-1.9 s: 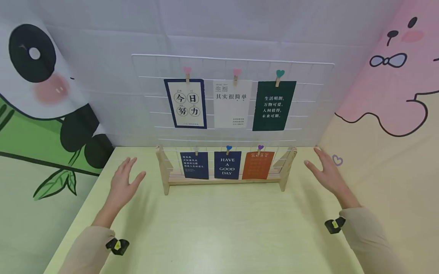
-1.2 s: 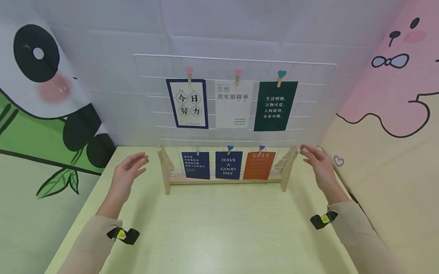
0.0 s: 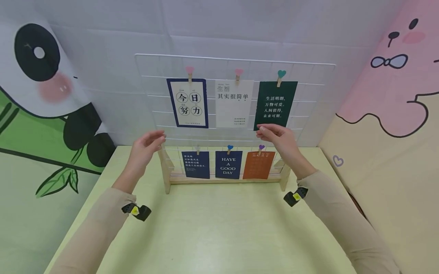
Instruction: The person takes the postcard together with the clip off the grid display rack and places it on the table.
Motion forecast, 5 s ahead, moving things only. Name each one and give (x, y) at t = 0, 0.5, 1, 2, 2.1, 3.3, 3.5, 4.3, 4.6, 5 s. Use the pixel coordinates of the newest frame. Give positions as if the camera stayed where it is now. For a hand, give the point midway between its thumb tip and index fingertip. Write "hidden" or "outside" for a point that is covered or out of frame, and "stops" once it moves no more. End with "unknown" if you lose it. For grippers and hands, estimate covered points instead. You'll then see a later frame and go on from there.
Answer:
left hand: (159, 134) (164, 127) (167, 125) (170, 120) (170, 120) (172, 122) stops
right hand: (254, 128) (236, 116) (224, 101) (199, 76) (197, 76) (185, 68) (184, 69) (183, 69) (184, 67) (186, 65)

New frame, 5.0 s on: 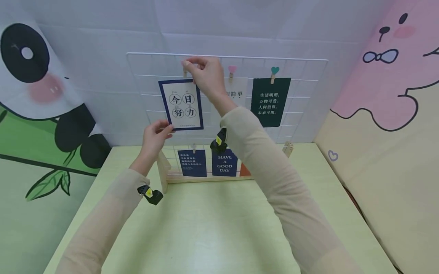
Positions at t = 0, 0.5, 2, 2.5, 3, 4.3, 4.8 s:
blue-bordered white postcard: (182, 105) (179, 108) (173, 127) (173, 134) (172, 141) (151, 164) (142, 169)
pink heart wooden clip: (185, 69) (188, 82) (230, 123) (244, 134) (261, 147) (299, 167) (307, 172)
left hand: (167, 124) (165, 128) (158, 146) (157, 152) (156, 159) (135, 182) (125, 189)
right hand: (179, 63) (183, 77) (225, 119) (239, 132) (256, 143) (292, 163) (299, 168)

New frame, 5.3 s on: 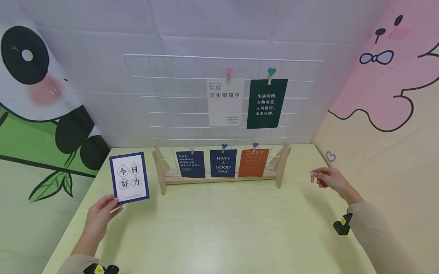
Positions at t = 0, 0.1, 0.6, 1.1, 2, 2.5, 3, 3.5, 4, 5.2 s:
blue-bordered white postcard: (130, 178) (127, 179) (119, 186) (116, 191) (109, 199) (109, 201) (109, 203) stops
pink heart wooden clip: (313, 177) (314, 178) (321, 181) (329, 186) (335, 197) (334, 199) (332, 201) stops
left hand: (113, 196) (110, 197) (101, 204) (98, 209) (91, 217) (86, 218) (84, 219) (83, 218) (84, 203) (123, 171)
right hand: (305, 173) (307, 174) (314, 177) (320, 182) (327, 195) (328, 198) (326, 200) (326, 198) (325, 192) (306, 169)

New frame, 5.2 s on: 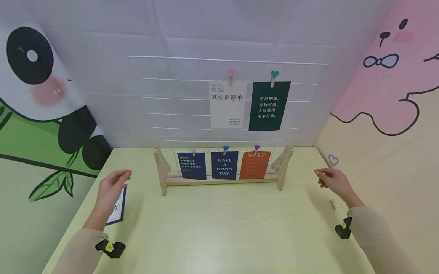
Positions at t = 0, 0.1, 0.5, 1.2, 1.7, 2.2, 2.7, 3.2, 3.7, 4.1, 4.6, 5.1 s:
left hand: (125, 172) (126, 171) (134, 170) (146, 171) (152, 171) (161, 172) (165, 174) (172, 174) (175, 173) (182, 172) (187, 172) (192, 166)
right hand: (309, 172) (307, 171) (301, 170) (291, 169) (284, 168) (278, 168) (273, 168) (268, 168) (262, 166) (257, 165) (252, 162) (245, 157)

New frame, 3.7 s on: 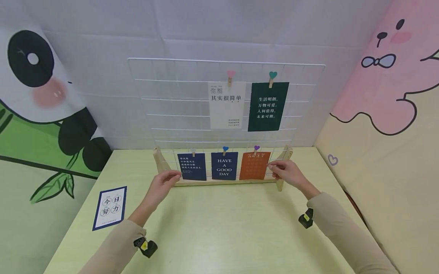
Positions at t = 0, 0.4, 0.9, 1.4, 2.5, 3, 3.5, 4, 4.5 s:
left hand: (175, 174) (182, 173) (187, 173) (192, 167) (199, 150) (200, 140) (200, 132) (201, 125) (203, 123)
right hand: (262, 166) (256, 165) (251, 162) (245, 157) (238, 143) (235, 132) (232, 120) (233, 103) (233, 85)

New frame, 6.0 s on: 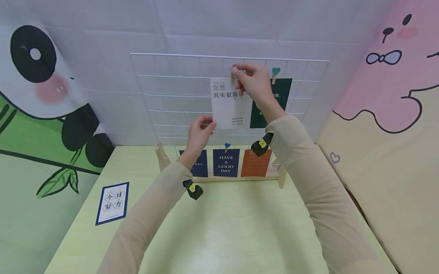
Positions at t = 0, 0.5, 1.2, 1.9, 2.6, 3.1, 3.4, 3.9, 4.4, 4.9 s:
plain white postcard with text: (230, 103) (230, 103) (229, 105) (224, 108) (222, 112) (219, 117) (216, 121) (213, 127) (208, 133) (203, 140)
pink heart wooden clip: (233, 74) (233, 74) (232, 71) (237, 82) (246, 92) (250, 100) (252, 105) (254, 116) (259, 125) (262, 135)
left hand: (209, 121) (209, 121) (209, 123) (205, 127) (201, 130) (198, 133) (196, 138) (194, 145) (189, 150) (184, 157)
right hand: (228, 69) (225, 69) (226, 65) (231, 77) (240, 88) (244, 96) (246, 102) (249, 112) (253, 121) (257, 132)

